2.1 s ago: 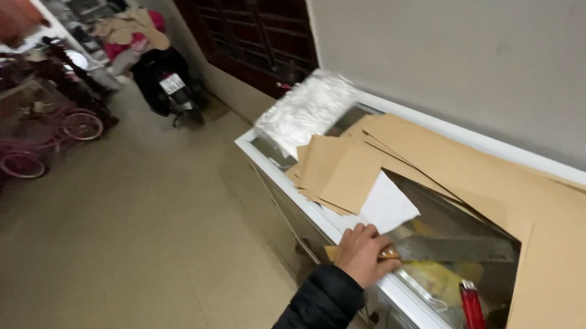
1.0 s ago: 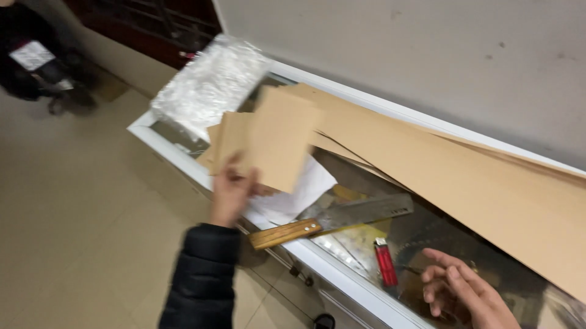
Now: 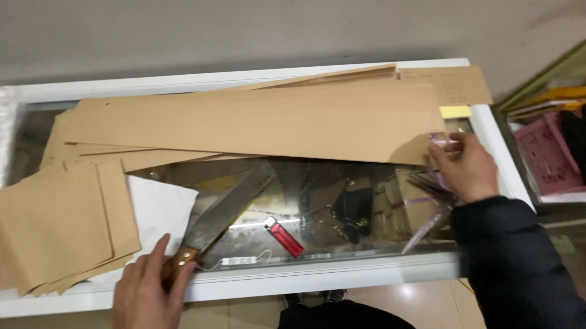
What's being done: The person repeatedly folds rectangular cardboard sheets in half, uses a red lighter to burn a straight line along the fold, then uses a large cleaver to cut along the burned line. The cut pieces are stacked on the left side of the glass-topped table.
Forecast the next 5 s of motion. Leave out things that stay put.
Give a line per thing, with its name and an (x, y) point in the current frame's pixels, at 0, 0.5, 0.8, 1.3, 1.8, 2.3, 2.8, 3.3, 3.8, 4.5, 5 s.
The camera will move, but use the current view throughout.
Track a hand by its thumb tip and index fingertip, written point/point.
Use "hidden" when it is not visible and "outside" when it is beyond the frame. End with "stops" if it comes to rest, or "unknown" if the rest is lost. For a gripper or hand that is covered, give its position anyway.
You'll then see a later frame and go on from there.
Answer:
long brown cardboard strip: (256, 122) (256, 123) (253, 122) (316, 153) (365, 198) (246, 199) (361, 207) (364, 210) (362, 209) (359, 208) (413, 207)
left hand: (192, 266)/(167, 237) (192, 266)/(168, 236) (196, 261)/(173, 236) (362, 241)/(361, 217) (222, 180)/(233, 166) (214, 196)/(198, 170) (360, 239)/(378, 211) (383, 248)/(381, 214) (382, 246)/(384, 216) (379, 244)/(382, 217) (358, 234)/(356, 199)
right hand: (431, 147)/(451, 139) (419, 118)/(430, 120) (428, 97)/(432, 103) (465, 144)/(460, 150) (530, 229)/(522, 235) (448, 220)/(445, 228) (431, 225)/(423, 229) (427, 216)/(428, 223) (429, 220)/(433, 228) (428, 222)/(435, 229) (481, 219)/(479, 224)

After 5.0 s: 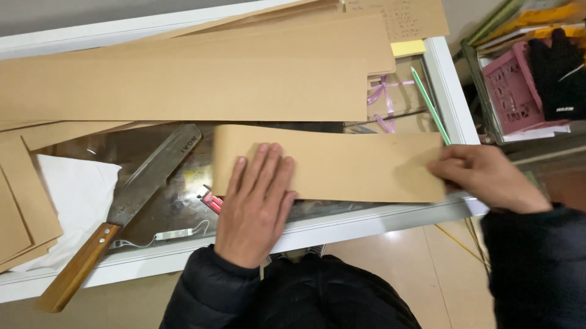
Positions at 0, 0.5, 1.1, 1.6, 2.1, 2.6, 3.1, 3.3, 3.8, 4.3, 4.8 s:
red lighter: (211, 200) (211, 200) (211, 200) (211, 200) (211, 200) (221, 185) (240, 170) (241, 156) (239, 121) (241, 167) (226, 187)
long brown cardboard strip: (328, 165) (368, 171) stops
left hand: (296, 195)/(291, 157) (270, 202)/(265, 166) (271, 205)/(268, 170) (273, 202)/(269, 166) (222, 189)/(195, 171) (228, 192)/(220, 179) (246, 176)/(251, 165) (248, 165)/(252, 159) (243, 131)/(245, 124) (248, 177)/(250, 169) (235, 195)/(244, 182)
right hand: (431, 168)/(430, 174) (468, 172)/(470, 178) (477, 162)/(485, 160) (285, 187)/(281, 167) (272, 191)/(271, 165) (271, 197)/(267, 172) (268, 202)/(262, 176) (268, 201)/(262, 176) (270, 200)/(262, 175) (273, 195)/(265, 172) (274, 196)/(264, 172)

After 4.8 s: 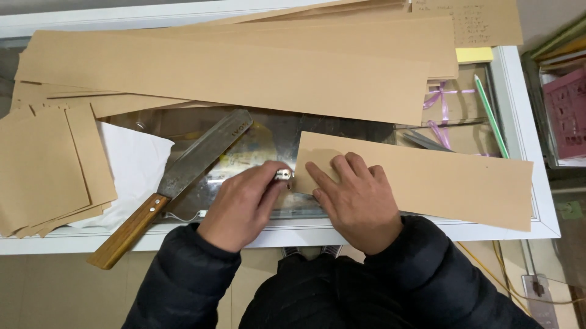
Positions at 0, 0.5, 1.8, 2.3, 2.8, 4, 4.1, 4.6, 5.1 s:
cleaver with wooden handle: (174, 184) (174, 184) (174, 184) (174, 184) (174, 184) (257, 175) (254, 171) stops
red lighter: (283, 175) (301, 113) (260, 186) (262, 196) stops
long brown cardboard strip: (414, 179) (413, 179) (405, 184) (371, 199) (367, 199) (421, 172) (421, 171) (418, 171) (416, 171)
left hand: (283, 185)/(292, 174) (297, 123)/(299, 116) (263, 188)/(247, 163) (288, 175)/(303, 171) (225, 181)/(217, 166) (242, 208)/(220, 181) (241, 204)/(220, 177) stops
right hand: (317, 191)/(309, 166) (320, 194)/(314, 167) (369, 174)/(385, 145) (381, 191)/(408, 200) (372, 206)/(381, 218) (432, 164)/(408, 171) (434, 165)/(410, 173) (431, 165)/(411, 175) (430, 166)/(412, 181)

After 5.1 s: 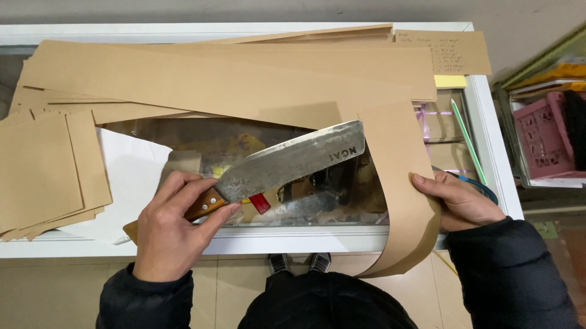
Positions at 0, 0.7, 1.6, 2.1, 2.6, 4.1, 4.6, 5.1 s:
cleaver with wooden handle: (249, 176) (246, 178) (247, 177) (248, 178) (248, 180) (253, 191) (257, 186) (297, 171)
long brown cardboard strip: (402, 183) (398, 180) (406, 186) (406, 185) (399, 183) (408, 189) (391, 188) (365, 193)
left hand: (236, 208)/(216, 182) (235, 207)/(214, 181) (234, 206)/(214, 179) (236, 208)/(215, 180) (237, 210)/(218, 182) (239, 218)/(222, 192) (245, 212)/(227, 186) (289, 190)/(269, 171)
right hand: (414, 179)/(398, 193) (413, 178)/(395, 181) (416, 177)/(400, 189) (416, 178)/(395, 188) (411, 179)/(395, 183) (419, 172)/(400, 180) (407, 183)/(393, 186) (379, 195)/(365, 192)

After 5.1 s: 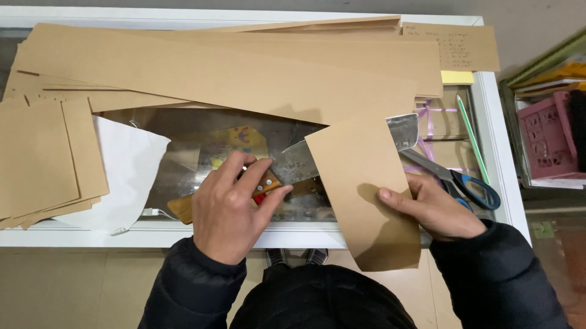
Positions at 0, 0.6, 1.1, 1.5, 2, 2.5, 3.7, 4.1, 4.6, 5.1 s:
cleaver with wooden handle: (298, 166) (297, 173) (258, 185) (298, 182) (263, 189) (288, 189) (280, 184) (301, 179) (297, 184) (254, 153)
long brown cardboard strip: (366, 190) (365, 191) (389, 193) (364, 196) (386, 197) (371, 201) (390, 201) (366, 205) (381, 208) (414, 201)
left hand: (289, 186)/(269, 166) (289, 191)/(270, 168) (248, 207)/(228, 181) (288, 200)/(270, 178) (251, 214)/(232, 186) (277, 212)/(255, 183) (272, 209)/(252, 180) (292, 201)/(274, 175) (286, 207)/(267, 182) (248, 182)/(224, 157)
right hand: (380, 193)/(366, 189) (375, 192)/(361, 193) (405, 193)/(392, 201) (376, 199)/(368, 210) (399, 200)/(390, 211) (385, 207)/(383, 223) (401, 203)/(391, 212) (379, 210)/(370, 220) (394, 212)/(382, 219) (411, 192)/(408, 194)

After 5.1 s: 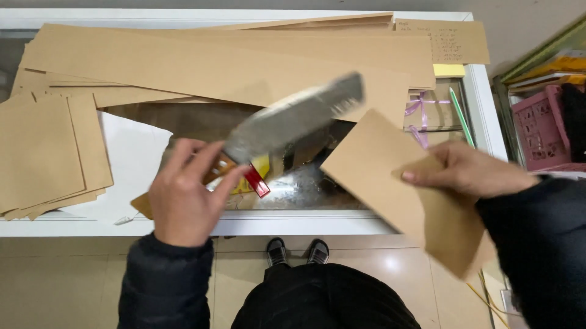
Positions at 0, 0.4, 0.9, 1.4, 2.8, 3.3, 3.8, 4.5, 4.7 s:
cleaver with wooden handle: (252, 142) (175, 139) (183, 147) stops
long brown cardboard strip: (407, 187) (400, 154) (413, 137) (432, 124) (331, 161) (335, 170) stops
half-length brown cardboard strip: hidden hidden (399, 151) (419, 133) stops
left hand: (246, 171)/(223, 146) (180, 159)/(157, 150) (189, 165)/(168, 156) (232, 163)/(211, 137) (311, 183)/(332, 150) (370, 207)/(357, 167) (303, 178)/(303, 145) stops
right hand: (404, 177)/(402, 181) (396, 117)/(403, 123) (420, 97)/(411, 78) (442, 65)/(435, 51) (383, 173)/(379, 184) (382, 164)/(375, 184) (375, 174)/(380, 183) stops

